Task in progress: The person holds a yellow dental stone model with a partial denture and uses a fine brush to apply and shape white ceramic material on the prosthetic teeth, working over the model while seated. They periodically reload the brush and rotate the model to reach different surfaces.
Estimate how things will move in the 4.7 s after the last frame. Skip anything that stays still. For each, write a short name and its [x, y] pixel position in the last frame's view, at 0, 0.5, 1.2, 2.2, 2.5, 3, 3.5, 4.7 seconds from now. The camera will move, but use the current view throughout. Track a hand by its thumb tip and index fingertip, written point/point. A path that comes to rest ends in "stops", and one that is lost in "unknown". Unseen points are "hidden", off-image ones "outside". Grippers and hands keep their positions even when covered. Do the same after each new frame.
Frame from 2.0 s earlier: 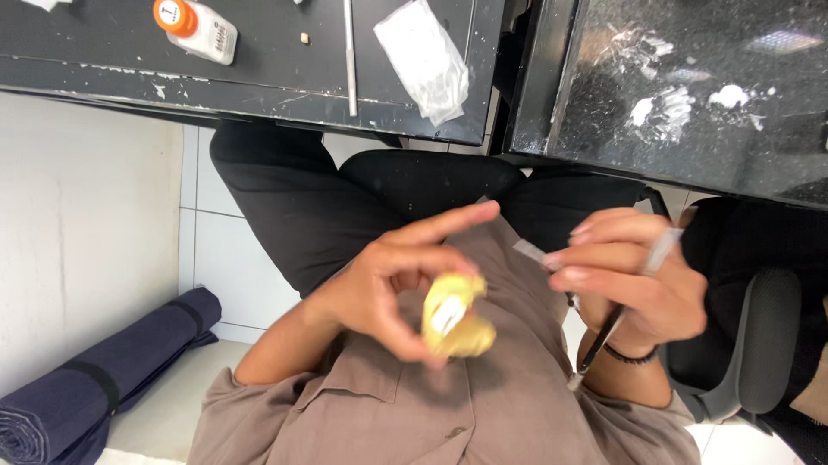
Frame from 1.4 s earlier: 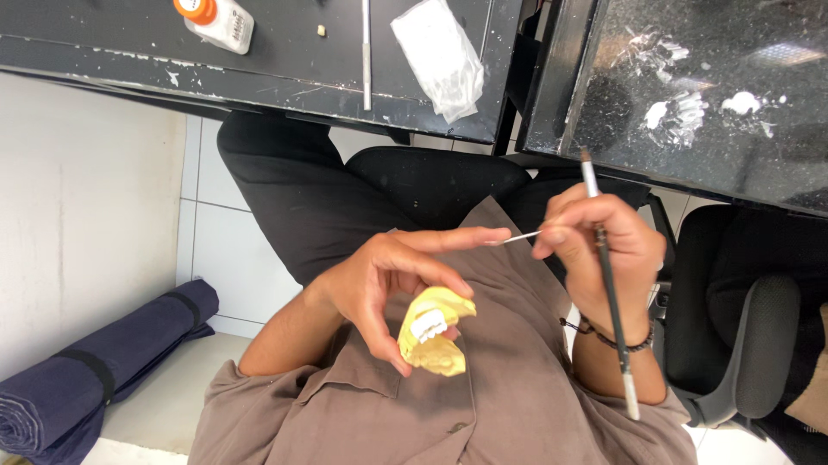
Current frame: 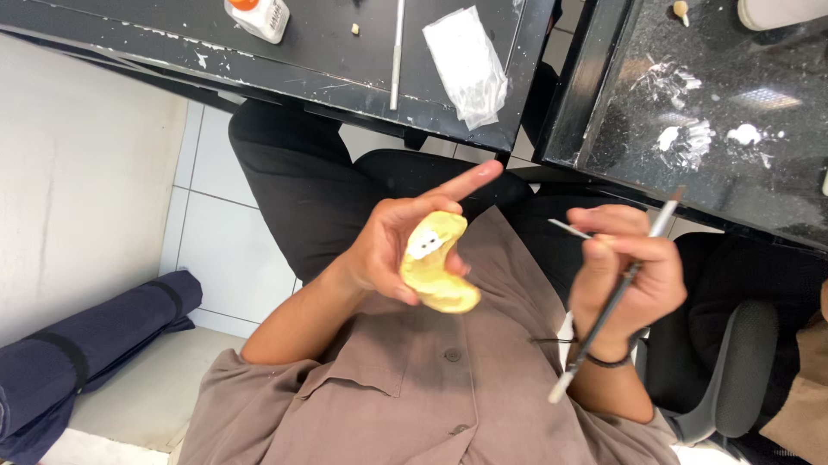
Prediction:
yellow dental model with white teeth: [435, 262] [399, 254] [502, 305] [605, 306] [591, 285] [507, 256] [453, 258] [456, 266]
fine black-handled brush: [616, 297] [620, 309] [620, 312] [738, 333] [721, 314] [610, 276] [584, 364] [517, 371]
thin metal pin: [569, 229] [557, 260] hidden hidden hidden hidden [502, 302] [467, 307]
left hand: [413, 300]/[454, 214] [386, 285]/[407, 192] [510, 341]/[477, 270] [425, 177]/[391, 141] [433, 183]/[410, 142] [515, 300]/[488, 199] [464, 281]/[436, 216] [466, 284]/[447, 244]
right hand: [594, 240]/[606, 242] [585, 257]/[586, 260] [622, 233]/[587, 240] [764, 266]/[713, 261] [736, 233]/[689, 236] [619, 203]/[586, 205] [537, 297]/[544, 298] [479, 310]/[501, 306]

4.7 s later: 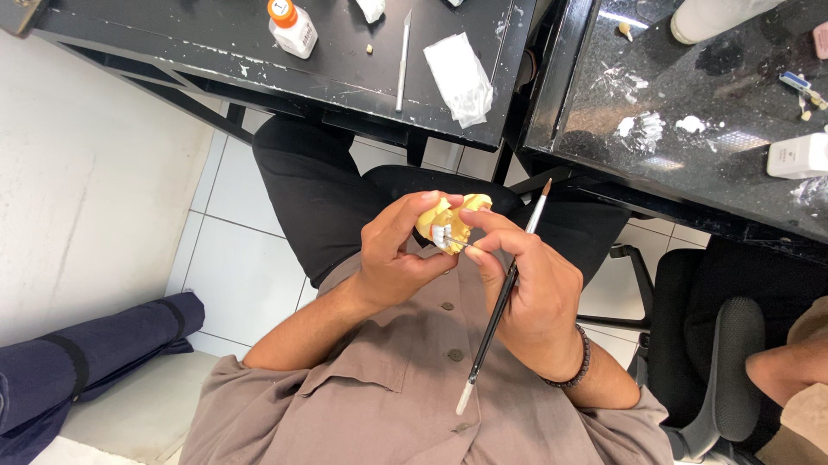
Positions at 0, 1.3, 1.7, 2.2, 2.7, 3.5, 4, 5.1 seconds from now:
yellow dental model with white teeth: [450, 222] [448, 220] [449, 221] [448, 219] [449, 221] [449, 223] [438, 220] [457, 162]
fine black-handled brush: [503, 297] [490, 293] [492, 289] [514, 292] [503, 290] [527, 286] [500, 277] [527, 226]
thin metal pin: [459, 243] [453, 239] [453, 238] [462, 236] [455, 235] [436, 195] [429, 198] [452, 131]
left hand: [460, 247]/[442, 194] [464, 243]/[437, 189] [462, 246]/[437, 187] [463, 245]/[437, 176] [462, 243]/[440, 180] [443, 253]/[466, 175] [416, 179]/[458, 187] [458, 219]/[439, 75]
right hand: [470, 246]/[488, 239] [457, 247]/[475, 236] [454, 246]/[472, 234] [464, 254]/[489, 227] [467, 245]/[476, 232] [474, 263]/[488, 227] [455, 256]/[469, 231] [477, 195]/[492, 172]

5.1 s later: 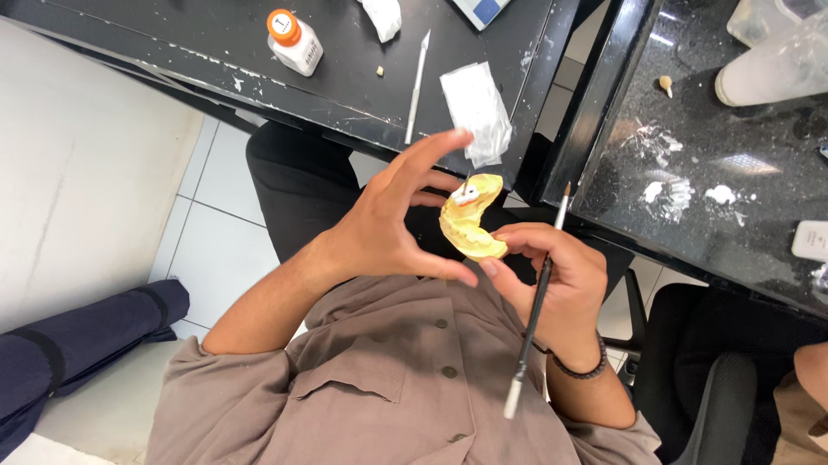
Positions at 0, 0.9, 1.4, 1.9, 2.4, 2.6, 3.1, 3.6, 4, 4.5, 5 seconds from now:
yellow dental model with white teeth: [468, 220] [461, 241] [460, 259] [460, 294] [463, 302] [466, 301] [465, 303] [465, 305] [463, 306] [465, 312] [440, 324]
fine black-handled brush: [538, 301] [524, 322] [540, 332] [630, 319] [628, 307] [632, 309] [631, 313] [629, 317] [629, 320] [633, 328] [619, 344]
thin metal pin: [466, 185] [460, 208] [458, 217] [476, 258] [487, 266] [489, 266] [489, 269] [489, 272] [489, 274] [490, 274] [464, 291]
left hand: [465, 285]/[459, 134] [461, 298]/[461, 182] [453, 312]/[460, 194] [451, 346]/[495, 244] [459, 358]/[513, 258] [459, 358]/[513, 262] [457, 360]/[514, 267] [455, 361]/[518, 269] [454, 363]/[517, 271] [448, 360]/[508, 264] [414, 360]/[481, 281]
right hand: [487, 258]/[506, 236] [473, 284]/[493, 261] [482, 299]/[497, 267] [522, 293]/[531, 290] [527, 287]/[542, 285] [526, 288]/[546, 289] [522, 289]/[537, 288] [518, 292]/[534, 288] [517, 292]/[533, 291] [531, 297]/[544, 296] [534, 322]/[551, 316]

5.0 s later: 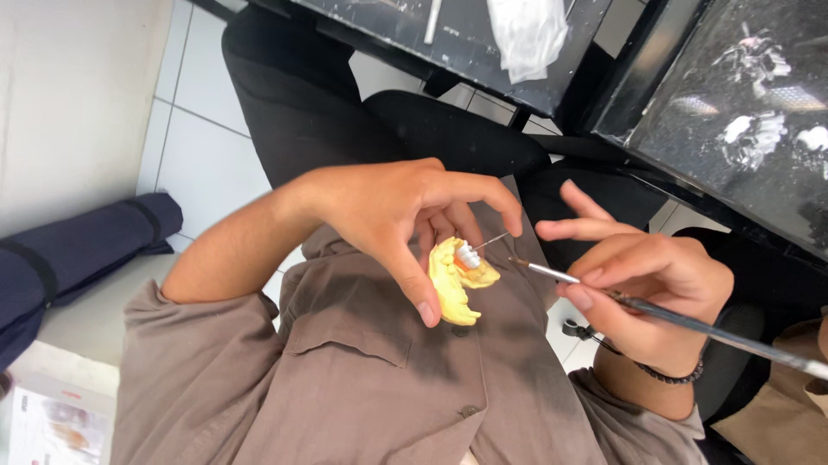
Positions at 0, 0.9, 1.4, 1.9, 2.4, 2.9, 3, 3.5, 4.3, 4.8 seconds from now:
fine black-handled brush: [671, 318] [662, 302] [659, 303] [656, 302] [658, 304] [656, 305] [657, 304] [648, 314] stops
thin metal pin: [489, 242] [505, 239] [508, 242] [505, 247] [504, 247] [504, 246] [504, 245] [499, 239] stops
left hand: [425, 318]/[508, 230] [450, 337]/[529, 242] [449, 341]/[531, 246] [447, 342]/[533, 250] [445, 342]/[532, 250] [445, 343]/[530, 251] [446, 344]/[531, 254] [443, 336]/[522, 247] stops
right hand: [568, 282]/[590, 278] [554, 267]/[576, 269] [554, 265]/[574, 264] [543, 265]/[565, 262] [542, 268]/[564, 265] [541, 267]/[564, 265] [544, 265]/[565, 265] [538, 270]/[560, 269] [533, 272]/[554, 270] [532, 274]/[553, 272]

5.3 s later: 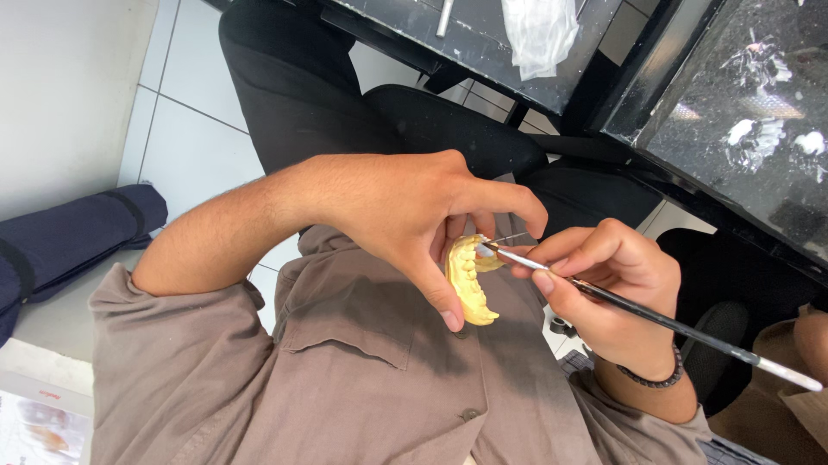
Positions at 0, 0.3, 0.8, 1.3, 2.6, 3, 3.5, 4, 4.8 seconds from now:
yellow dental model with white teeth: [470, 276] [470, 279] [470, 279] [474, 272] [478, 306] [480, 305] [482, 308] [485, 306] [473, 253]
fine black-handled brush: [652, 315] [656, 314] [655, 311] [669, 319] [635, 323] [636, 328] [640, 331] [645, 341] outside
thin metal pin: [510, 236] [512, 238] [511, 239] [510, 228] [503, 248] [504, 247] [506, 249] [503, 250] [477, 200]
left hand: [453, 331]/[532, 242] [451, 333]/[534, 244] [452, 332]/[531, 245] [447, 321]/[527, 217] [464, 362]/[511, 235] [465, 362]/[518, 233] [466, 365]/[515, 239] [464, 361]/[511, 229] [450, 317]/[477, 179]
right hand: [541, 271]/[564, 271] [548, 267]/[570, 265] [545, 266]/[567, 266] [572, 267]/[594, 273] [538, 284]/[559, 285] [535, 285]/[555, 288] [543, 285]/[564, 289] [558, 290]/[574, 300] [827, 181]/[814, 176]

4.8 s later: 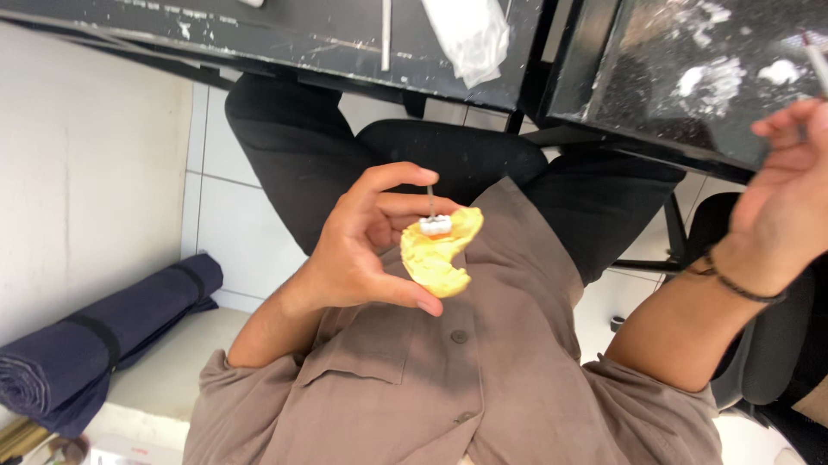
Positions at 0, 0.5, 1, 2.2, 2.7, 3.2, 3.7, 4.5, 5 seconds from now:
yellow dental model with white teeth: [437, 251] [441, 228] [417, 205] [403, 233] [438, 258] [457, 252] [457, 247] [453, 253] [451, 254]
fine black-handled brush: [816, 62] hidden hidden [550, 152] [603, 315] [603, 332] [611, 329] [633, 311] [634, 316]
thin metal pin: [431, 201] [432, 184] [404, 165] [386, 182] [424, 212] [466, 246] hidden hidden hidden
left hand: [430, 315]/[425, 182] [437, 292]/[425, 160] [415, 267]/[392, 140] [405, 295]/[379, 166] [454, 316]/[428, 224] [464, 292]/[471, 259] [462, 301]/[475, 248] [455, 308]/[489, 244] [452, 309]/[489, 247]
right hand: [827, 108]/[811, 106] outside outside [518, 96]/[520, 80] [514, 268]/[537, 260] [514, 269]/[536, 269] [522, 271]/[547, 269] [507, 257]/[519, 260] [502, 258]/[513, 254]

